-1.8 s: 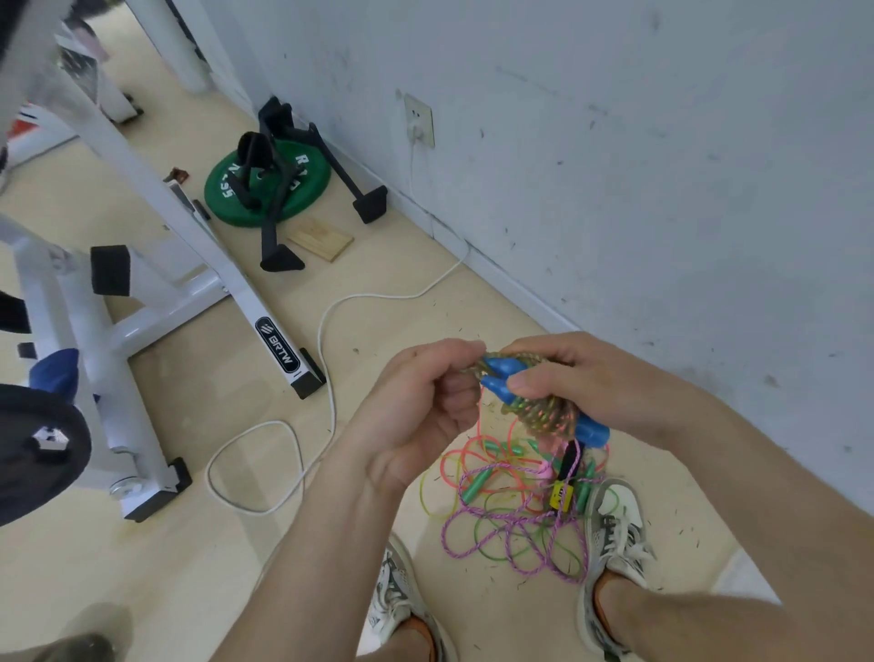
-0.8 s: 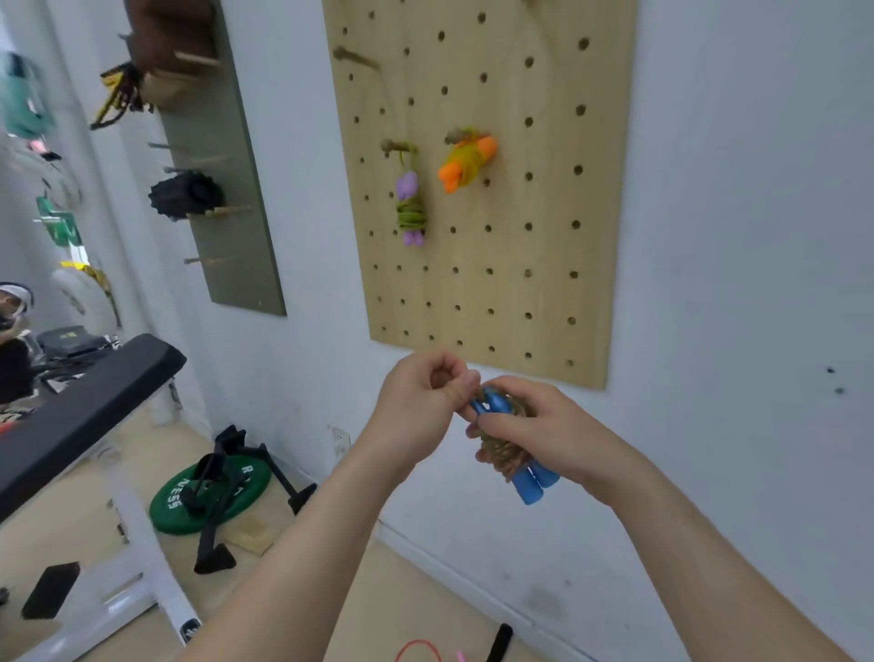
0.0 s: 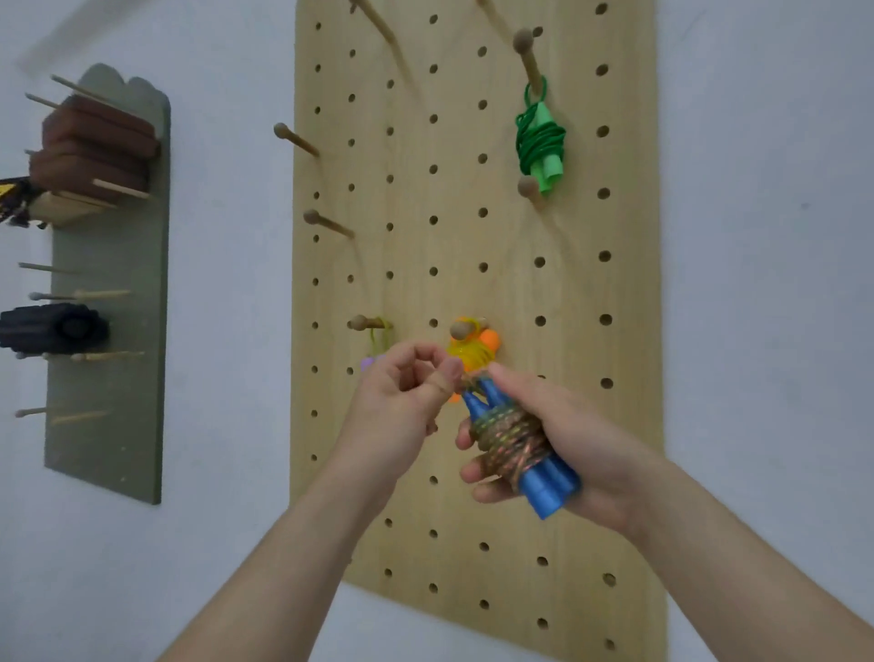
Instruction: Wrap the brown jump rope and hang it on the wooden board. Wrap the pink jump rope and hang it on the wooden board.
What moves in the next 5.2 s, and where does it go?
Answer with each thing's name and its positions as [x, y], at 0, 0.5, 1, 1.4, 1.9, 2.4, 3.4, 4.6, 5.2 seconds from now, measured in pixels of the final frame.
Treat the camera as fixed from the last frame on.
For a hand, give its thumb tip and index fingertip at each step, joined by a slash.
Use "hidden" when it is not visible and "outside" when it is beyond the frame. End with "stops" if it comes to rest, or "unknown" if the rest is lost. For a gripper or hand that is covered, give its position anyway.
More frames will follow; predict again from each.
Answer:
brown jump rope with blue handles: [515, 444] [395, 193] [310, 229] [291, 232] [303, 235] [305, 241] [320, 237] hidden hidden
left hand: [462, 369]/[456, 380] [378, 171]/[364, 164] [308, 206]/[322, 195] [290, 215]/[298, 201] [303, 223]/[310, 217] [318, 225]/[317, 229] [280, 321]/[293, 322] outside outside
right hand: [480, 369]/[450, 389] [376, 178]/[373, 172] [318, 210]/[317, 212] [316, 214]/[309, 210] [320, 219]/[317, 220] [323, 219]/[321, 221] [281, 321]/[276, 331] outside outside

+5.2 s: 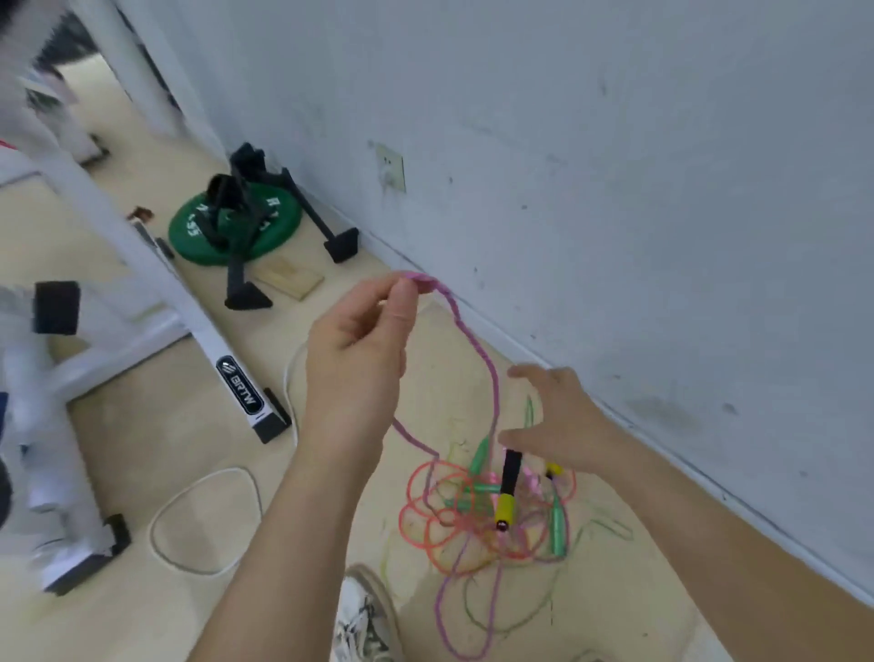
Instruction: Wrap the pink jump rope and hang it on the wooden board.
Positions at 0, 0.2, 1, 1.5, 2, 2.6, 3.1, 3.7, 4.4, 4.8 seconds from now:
pink jump rope with black and yellow handles: [500, 471] [471, 561] [517, 469] [521, 448] [523, 493] [479, 491] [531, 402] [503, 428] [507, 409] [507, 450]
green jump rope: [512, 525] [512, 525] [512, 525] [512, 525] [512, 525] [512, 525] [453, 426] [488, 483] stops
left hand: [411, 281]/[439, 289] [461, 296]/[490, 324] [462, 369]/[443, 401] [315, 375]/[328, 359] [158, 317]/[198, 334] [522, 426]/[506, 404] [324, 356]/[329, 384] [437, 389]/[446, 392] [446, 450]/[429, 459] [546, 418]/[543, 404]
right hand: [493, 431]/[496, 381] [399, 527]/[385, 502] [476, 412]/[490, 439] [495, 388]/[504, 413] [523, 459]/[540, 485] [484, 354]/[475, 387] [546, 318]/[528, 346] [515, 329]/[493, 358] [538, 317]/[525, 357] [522, 301]/[508, 338]

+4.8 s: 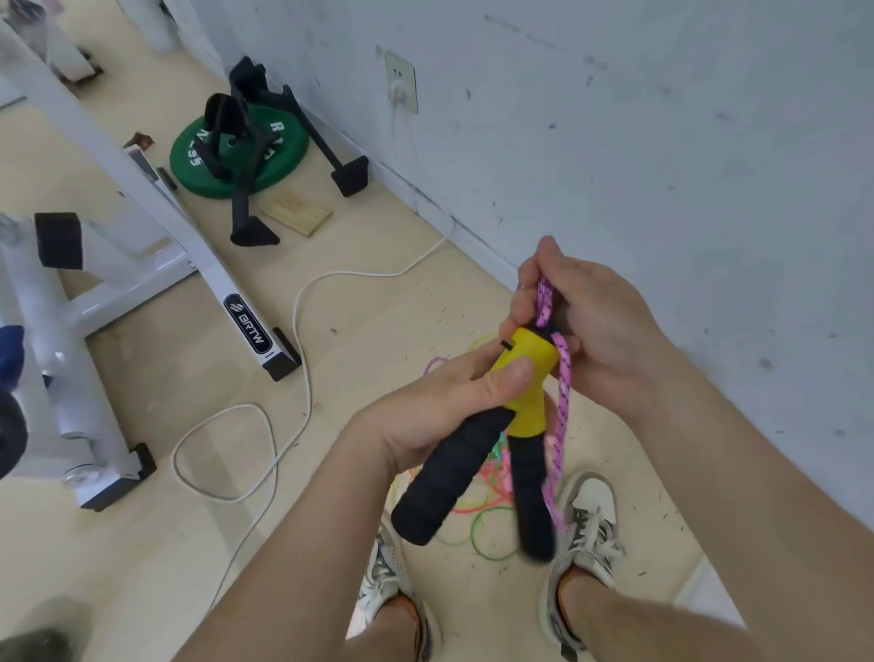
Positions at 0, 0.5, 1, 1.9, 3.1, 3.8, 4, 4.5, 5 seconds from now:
pink jump rope with black and yellow handles: [512, 410] [464, 358] [467, 343] [474, 357] [487, 335] [479, 322] [514, 303] [509, 421] [456, 432]
left hand: [559, 379]/[557, 359] [500, 305]/[453, 285] [408, 272]/[452, 299] [406, 247]/[431, 260] [496, 277]/[490, 250] [433, 243]/[457, 260] [446, 288]/[459, 310] [496, 399]/[510, 396] [489, 398]/[437, 371]
right hand: [540, 238]/[521, 282] [449, 398]/[443, 371] [487, 341]/[509, 336] [464, 416]/[439, 364] [506, 394]/[478, 391] [461, 406]/[474, 373] [487, 376]/[497, 353] [520, 404]/[503, 369] [529, 427]/[488, 393]

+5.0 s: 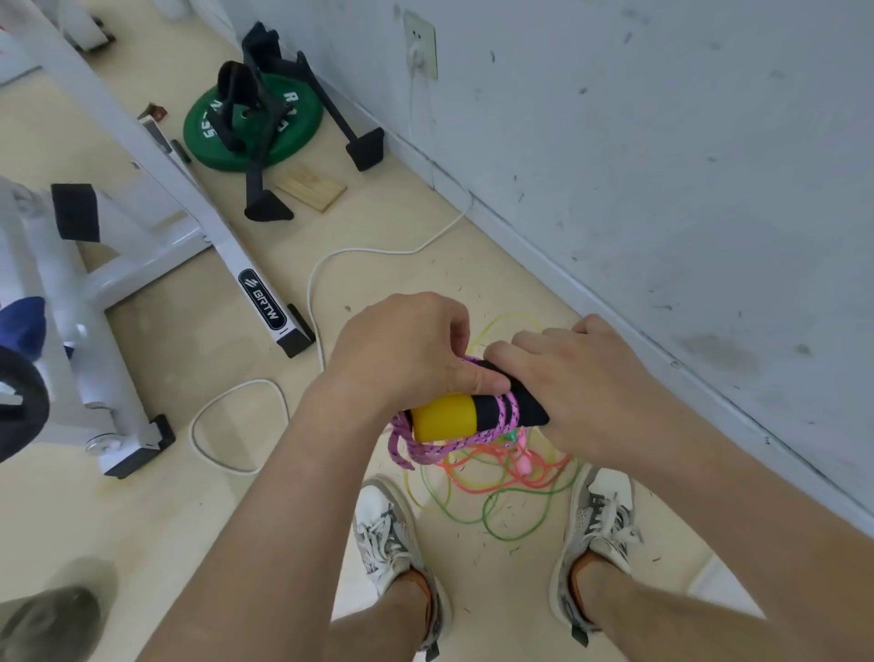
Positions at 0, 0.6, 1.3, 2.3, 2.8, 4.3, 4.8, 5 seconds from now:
pink jump rope with black and yellow handles: [475, 414] [443, 420] [573, 289] [530, 399] [458, 431] [455, 440] [440, 440] [460, 376]
left hand: [513, 379]/[457, 350] [435, 367]/[426, 364] [486, 340]/[497, 337] [533, 396]/[512, 396] [498, 379]/[484, 383] [481, 374]/[458, 367] [478, 356]/[468, 379] [429, 364]/[431, 388]
right hand: [551, 410]/[509, 374] [503, 449]/[435, 356] [580, 397]/[536, 310] [568, 407]/[550, 382] [526, 440]/[490, 378] [527, 412]/[492, 386] [490, 429]/[457, 369] [487, 409]/[469, 331]

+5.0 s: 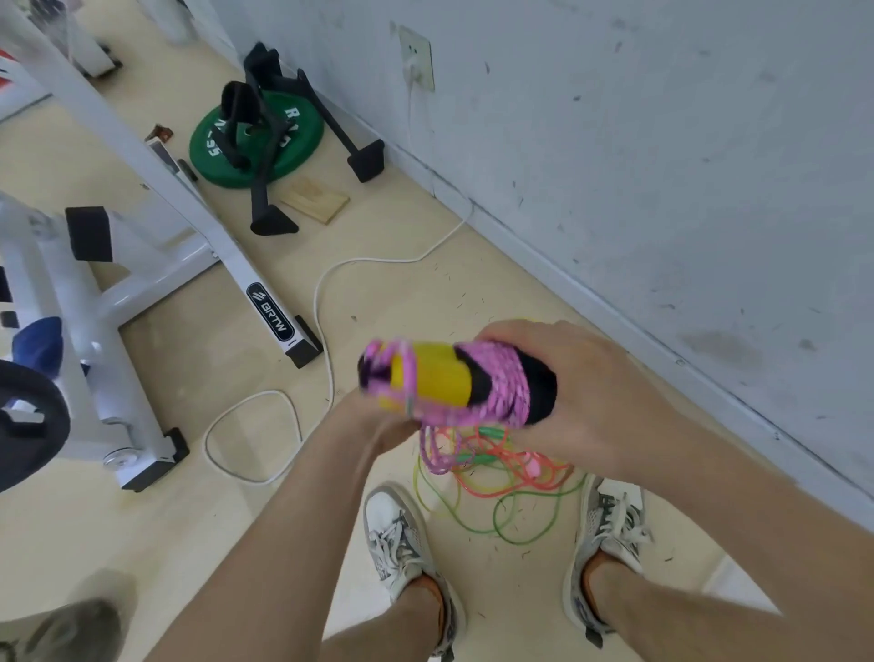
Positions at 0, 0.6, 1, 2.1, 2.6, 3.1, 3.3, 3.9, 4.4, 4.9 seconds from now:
pink jump rope with black and yellow handles: [464, 382] [546, 407] [461, 436] [533, 363] [491, 424] [447, 470] [449, 404] [509, 338] [496, 440] [560, 327]
left hand: [434, 371]/[437, 395] [556, 398]/[541, 409] [487, 395]/[487, 381] [549, 397]/[511, 410] [533, 404]/[520, 385] [499, 406]/[467, 424] [520, 420]/[489, 432] [532, 395]/[510, 407] [531, 398]/[498, 401] [466, 408]/[469, 386]
right hand: [491, 413]/[471, 339] [545, 399]/[558, 384] [512, 431]/[461, 317] [558, 398]/[569, 356] [492, 467]/[502, 382] [492, 486]/[439, 378] [503, 455]/[479, 372] [540, 382]/[551, 342] [514, 479]/[518, 418] [572, 335]/[560, 320]

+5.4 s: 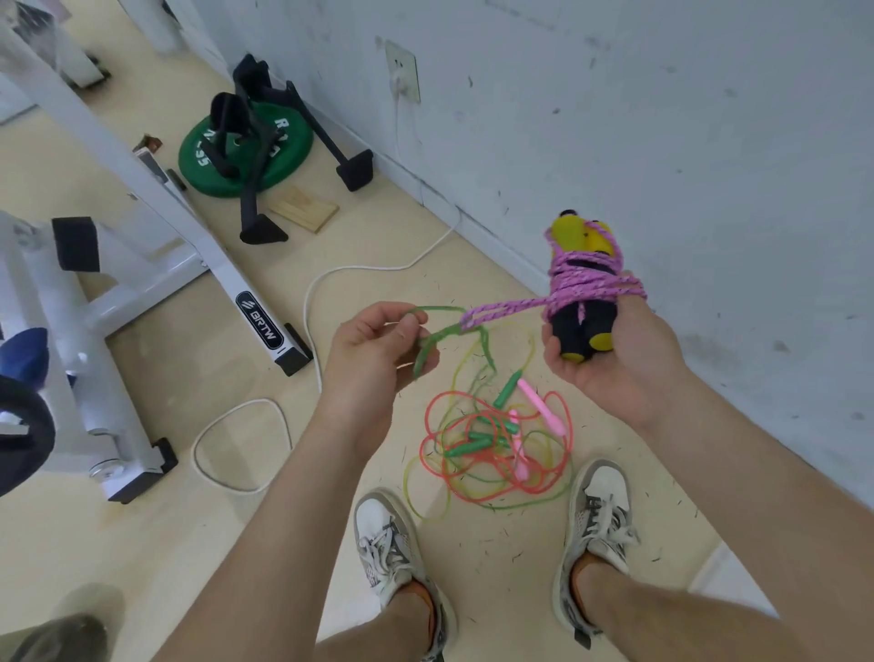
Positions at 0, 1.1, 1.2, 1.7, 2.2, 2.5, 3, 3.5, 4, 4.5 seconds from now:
pink jump rope with black and yellow handles: [583, 283] [551, 282] [555, 283] [561, 272] [528, 260] [501, 281] [478, 328] [483, 374] [480, 405] [454, 452]
green jump rope: [471, 403] [498, 446] [498, 447] [471, 443] [451, 482] stops
left hand: [409, 321]/[423, 323] [474, 438]/[502, 400] [480, 417]/[487, 407] [338, 354]/[354, 362] [619, 384]/[577, 404] [502, 286]/[500, 342] [427, 294]/[415, 323] [440, 323]/[437, 330] [438, 350]/[430, 337] [449, 355]/[442, 362]
right hand: [586, 282]/[563, 294] [571, 263]/[523, 283] [575, 260]/[528, 281] [586, 257]/[523, 279] [521, 283]/[538, 247] [503, 319]/[513, 255] [484, 356]/[480, 303] [501, 392]/[477, 348] [466, 383]/[473, 374] [481, 499]/[473, 448]

